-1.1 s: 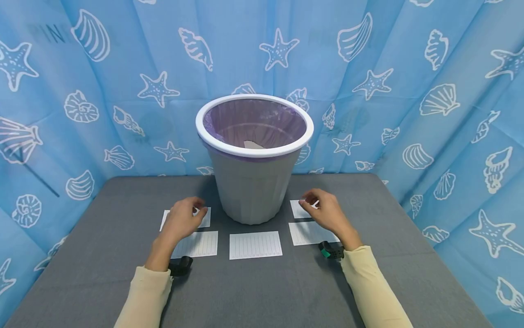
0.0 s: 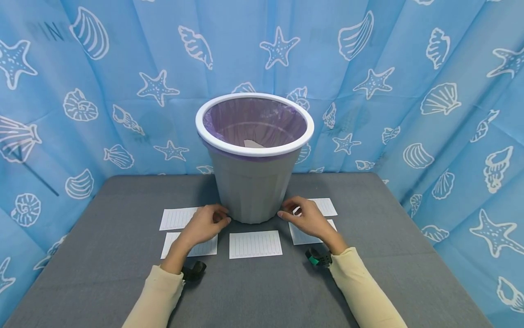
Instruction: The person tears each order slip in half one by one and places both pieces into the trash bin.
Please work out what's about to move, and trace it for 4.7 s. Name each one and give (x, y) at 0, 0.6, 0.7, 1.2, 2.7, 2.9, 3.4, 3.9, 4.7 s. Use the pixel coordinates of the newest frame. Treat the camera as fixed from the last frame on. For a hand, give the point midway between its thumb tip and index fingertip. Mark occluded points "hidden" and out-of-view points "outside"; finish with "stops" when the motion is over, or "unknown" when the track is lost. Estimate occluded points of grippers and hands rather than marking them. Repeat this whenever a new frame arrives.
white lined order slip: (255, 245) (255, 245) (255, 245) (255, 245) (256, 245) (256, 242) (255, 231) (256, 226) (259, 226)
left hand: (235, 217) (241, 224) (243, 225) (249, 232) (250, 240) (252, 235) (254, 224) (257, 217) (263, 217)
right hand: (286, 211) (278, 219) (276, 221) (273, 229) (270, 238) (270, 234) (271, 224) (269, 218) (267, 215)

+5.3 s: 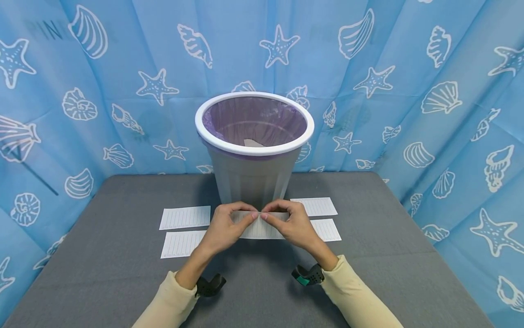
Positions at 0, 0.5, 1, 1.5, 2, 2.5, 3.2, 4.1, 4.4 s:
white lined order slip: (260, 227) (260, 227) (260, 230) (258, 231) (252, 229) (247, 227) (238, 221) (233, 221) (232, 216)
left hand: (264, 214) (263, 215) (263, 216) (262, 216) (258, 212) (252, 207) (245, 204) (244, 203) (243, 198)
right hand: (267, 216) (267, 215) (266, 217) (266, 218) (267, 217) (269, 216) (271, 215) (272, 213) (275, 207)

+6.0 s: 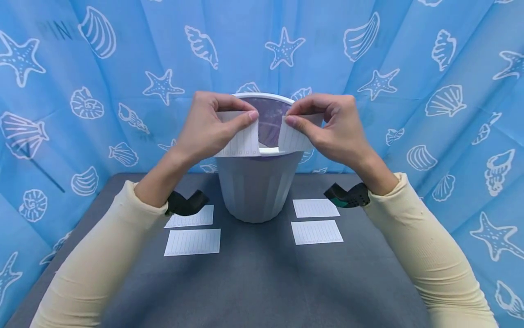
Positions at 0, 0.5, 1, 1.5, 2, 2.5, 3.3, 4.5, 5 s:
white lined order slip: (240, 137) (243, 91) (248, 66) (248, 73) (250, 82) hidden hidden hidden hidden
half of a white order slip: (296, 136) (295, 98) (289, 78) (282, 80) (280, 85) hidden hidden hidden hidden
left hand: (261, 115) (266, 66) (267, 40) (264, 51) (262, 57) (260, 61) (252, 73) (241, 145) (242, 168)
right hand: (293, 119) (289, 76) (281, 56) (276, 59) (274, 65) (275, 69) (282, 90) (279, 154) (275, 177)

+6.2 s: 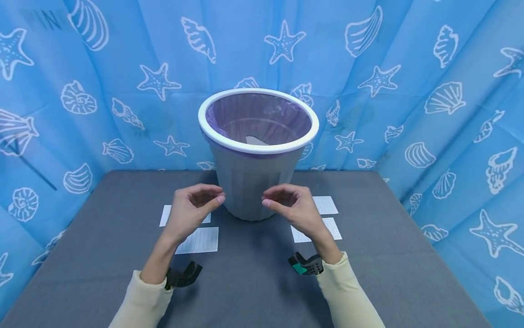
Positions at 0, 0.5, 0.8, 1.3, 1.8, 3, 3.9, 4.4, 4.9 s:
white lined order slip: (196, 241) (196, 241) (196, 241) (196, 241) (193, 241) (198, 244) (211, 232) (227, 222) (239, 210)
left hand: (227, 195) (215, 196) (202, 203) (191, 222) (196, 235) (203, 238) (218, 219) (230, 207) (239, 198)
right hand: (269, 200) (256, 208) (238, 219) (224, 231) (220, 235) (219, 240) (229, 223) (240, 208) (253, 198)

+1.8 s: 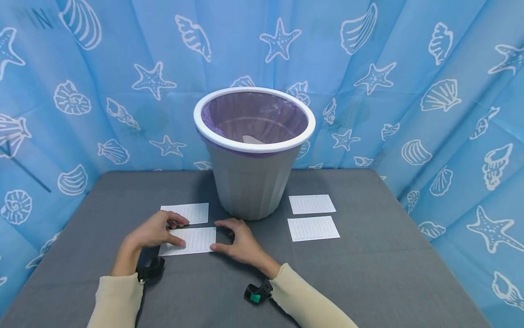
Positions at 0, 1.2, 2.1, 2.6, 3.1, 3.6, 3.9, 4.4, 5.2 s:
white lined order slip: (188, 241) (194, 244) (207, 231) (221, 220) (233, 208) (252, 203) (252, 203) (256, 205) (255, 210)
left hand: (192, 236) (200, 239) (215, 218) (226, 207) (236, 197) (255, 191) (257, 193) stops
right hand: (217, 235) (216, 240) (226, 222) (237, 208) (250, 197) (267, 190) (264, 193) stops

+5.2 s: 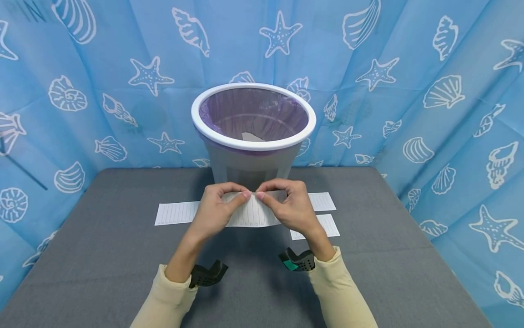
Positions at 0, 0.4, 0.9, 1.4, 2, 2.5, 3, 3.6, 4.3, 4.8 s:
white lined order slip: (253, 211) (248, 210) (243, 208) (235, 205) (228, 203) (230, 205) (224, 198) (217, 159) (231, 90) (236, 60)
half of a white order slip: hidden hidden hidden hidden (277, 201) (275, 202) (281, 193) (292, 157) (295, 95) (287, 71)
left hand: (256, 195) (252, 193) (247, 189) (241, 186) (236, 182) (242, 185) (236, 175) (232, 133) (247, 60) (245, 34)
right hand: (261, 195) (264, 193) (266, 191) (271, 187) (278, 183) (275, 185) (281, 177) (293, 136) (291, 69) (282, 46)

